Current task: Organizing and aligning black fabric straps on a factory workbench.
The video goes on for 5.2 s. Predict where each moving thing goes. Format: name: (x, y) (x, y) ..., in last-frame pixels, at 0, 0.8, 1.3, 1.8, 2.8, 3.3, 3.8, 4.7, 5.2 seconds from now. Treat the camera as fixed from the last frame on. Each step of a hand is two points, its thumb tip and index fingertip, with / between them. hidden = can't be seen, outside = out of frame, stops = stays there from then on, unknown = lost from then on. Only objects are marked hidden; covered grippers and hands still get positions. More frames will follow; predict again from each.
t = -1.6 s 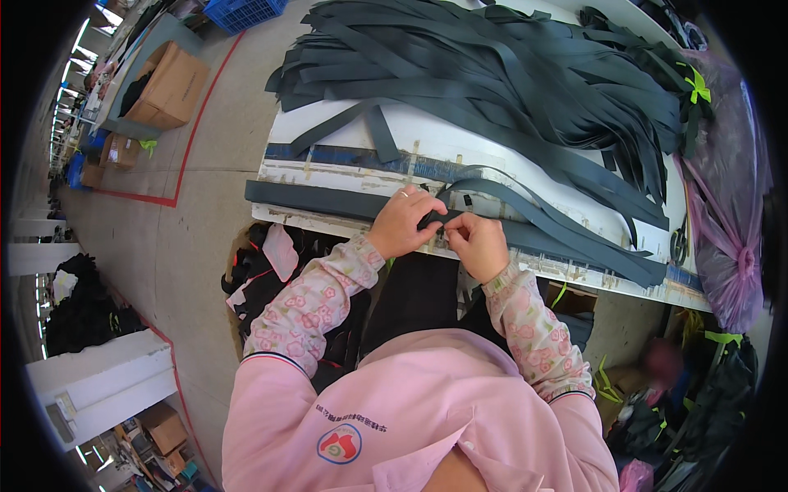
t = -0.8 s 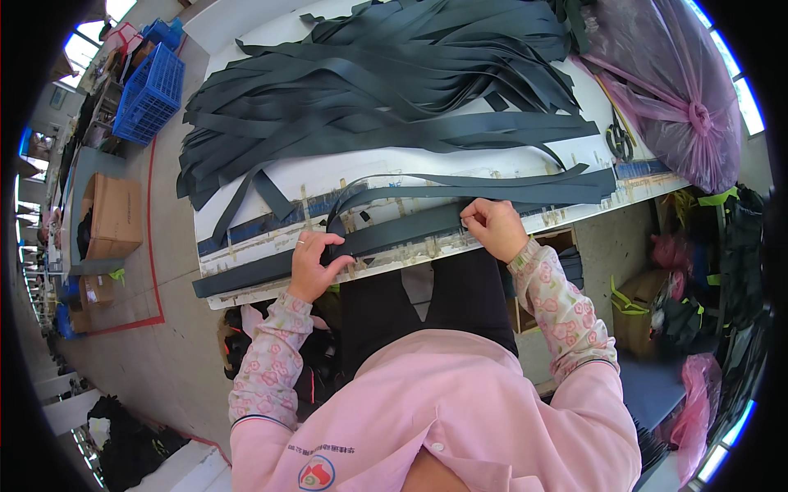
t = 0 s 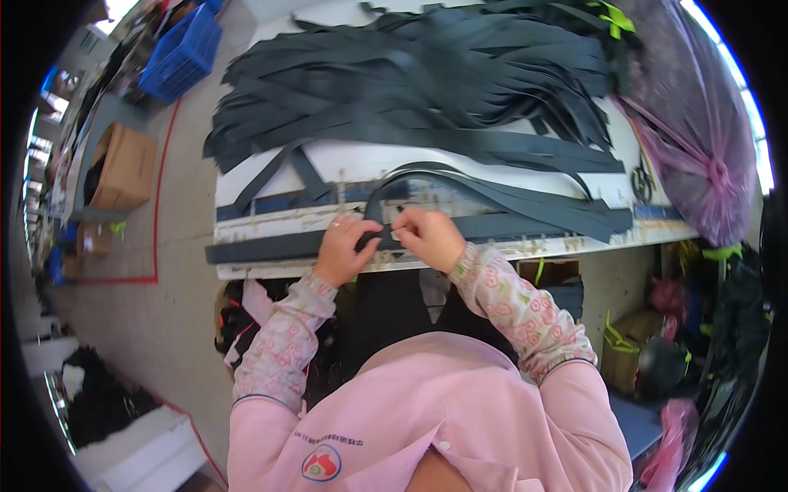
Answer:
small white chalk piece: (394, 235) (436, 234) (492, 237) (430, 254) (388, 244) (502, 229) (492, 236) (400, 271) (404, 228)
right hand: (401, 232)/(401, 226) (440, 231)/(438, 230) (496, 233)/(496, 233) (437, 256)/(428, 246) (392, 243)/(393, 239) (505, 223)/(504, 223) (497, 234)/(497, 232) (403, 271)/(389, 251) (409, 227)/(404, 194)

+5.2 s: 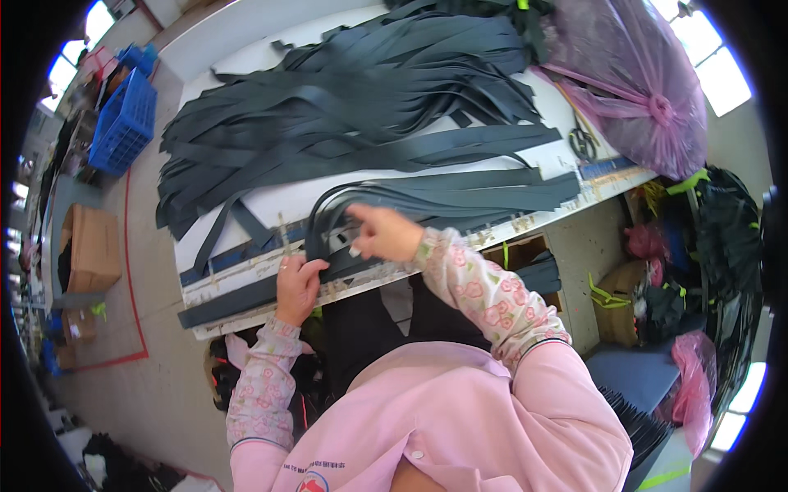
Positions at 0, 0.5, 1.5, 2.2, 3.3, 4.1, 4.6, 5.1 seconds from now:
small white chalk piece: (355, 251) (349, 265) (445, 236) (441, 241) (348, 268) (425, 235) (444, 237) (373, 279)
left hand: (319, 271)/(326, 263) (334, 271)/(332, 258) (332, 273)/(331, 261) (329, 272)/(327, 260) (337, 273)/(336, 252) (335, 273)/(338, 251) (337, 278)/(333, 254) (324, 274)/(331, 255)
right hand: (358, 249)/(348, 218) (351, 264)/(352, 259) (449, 232)/(449, 231) (446, 234)/(447, 234) (351, 268)/(352, 266) (424, 232)/(423, 232) (447, 233)/(447, 233) (375, 277)/(364, 264)

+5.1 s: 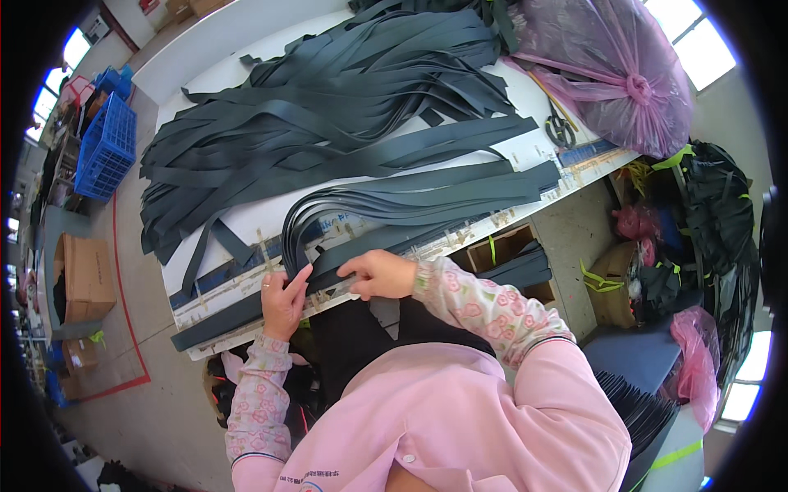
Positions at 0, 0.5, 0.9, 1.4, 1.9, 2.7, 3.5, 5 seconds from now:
small white chalk piece: (353, 288) (330, 276) (326, 279) (422, 234) (420, 238) (325, 272) (338, 279) (322, 267)
right hand: (355, 285)/(344, 273) (331, 274)/(332, 270) (327, 276)/(328, 272) (425, 230)/(426, 230) (422, 232)/(425, 232) (326, 271)/(326, 267) (342, 273)/(340, 271) (326, 260)/(323, 250)

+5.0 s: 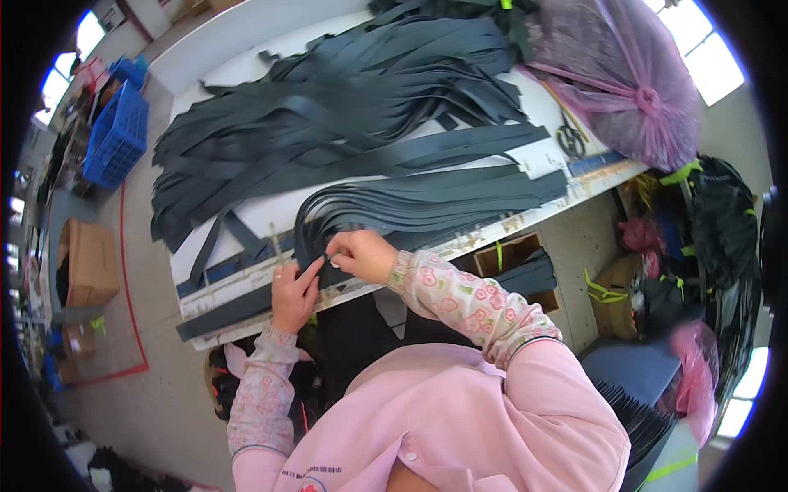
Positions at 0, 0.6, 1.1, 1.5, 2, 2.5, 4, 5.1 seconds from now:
small white chalk piece: (335, 262) (336, 276) (438, 234) (433, 238) (360, 279) (347, 274) (437, 235) (338, 278)
left hand: (317, 280)/(323, 258) (328, 280)/(333, 252) (331, 282)/(330, 253) (331, 283)/(328, 255) (321, 279)/(327, 258) (333, 277)/(338, 253) (334, 284)/(332, 256) (328, 279)/(335, 253)
right hand: (339, 255)/(337, 245) (338, 274)/(340, 272) (438, 231)/(438, 231) (436, 234)/(437, 233) (361, 279)/(352, 264) (347, 272)/(348, 269) (437, 235)/(435, 234) (339, 275)/(341, 274)

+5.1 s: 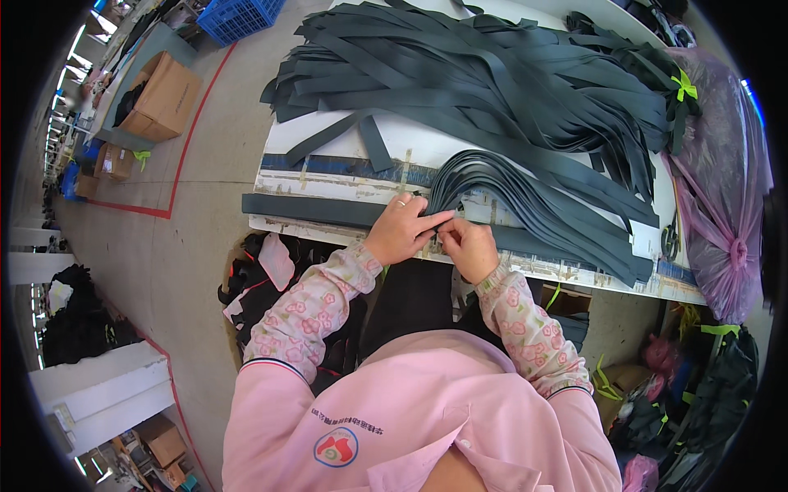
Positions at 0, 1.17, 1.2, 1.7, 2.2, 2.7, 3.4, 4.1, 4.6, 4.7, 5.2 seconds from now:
small white chalk piece: (440, 237) (543, 249) (544, 249) (449, 224) (441, 237) (501, 240) (536, 251) (447, 224) (440, 236) (441, 236) (542, 252)
right hand: (442, 235)/(443, 236) (546, 245)/(545, 245) (544, 247)/(542, 245) (455, 221)/(457, 204) (444, 236)/(446, 233) (503, 238)/(501, 238) (541, 248)/(541, 248) (453, 219)/(455, 203) (443, 234)/(445, 232) (443, 234)/(445, 233) (544, 247)/(542, 248)

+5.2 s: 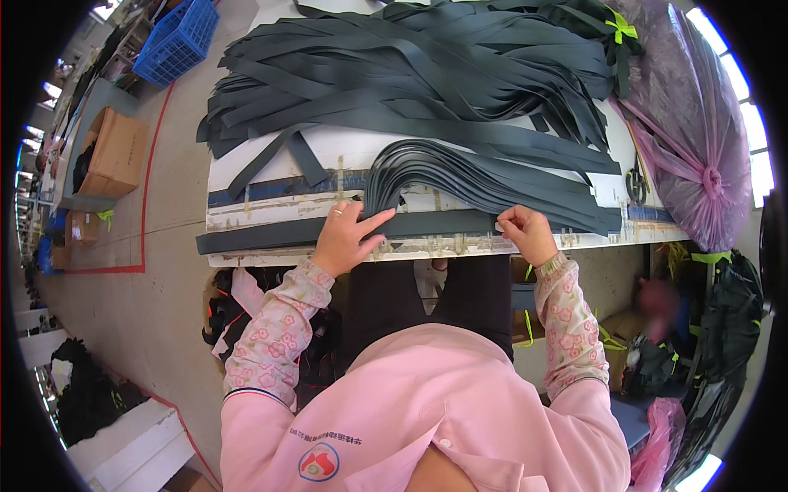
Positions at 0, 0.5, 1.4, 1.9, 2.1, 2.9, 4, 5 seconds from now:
small white chalk piece: (499, 226) (491, 229) (410, 267) (399, 244) (395, 235) (417, 231) (493, 226) hidden
right hand: (499, 222)/(498, 223) (495, 225)/(496, 225) (412, 263)/(400, 243) (421, 227)/(418, 196) (398, 234)/(399, 223) (422, 231)/(421, 229) (497, 223)/(493, 222) (427, 265)/(413, 239)

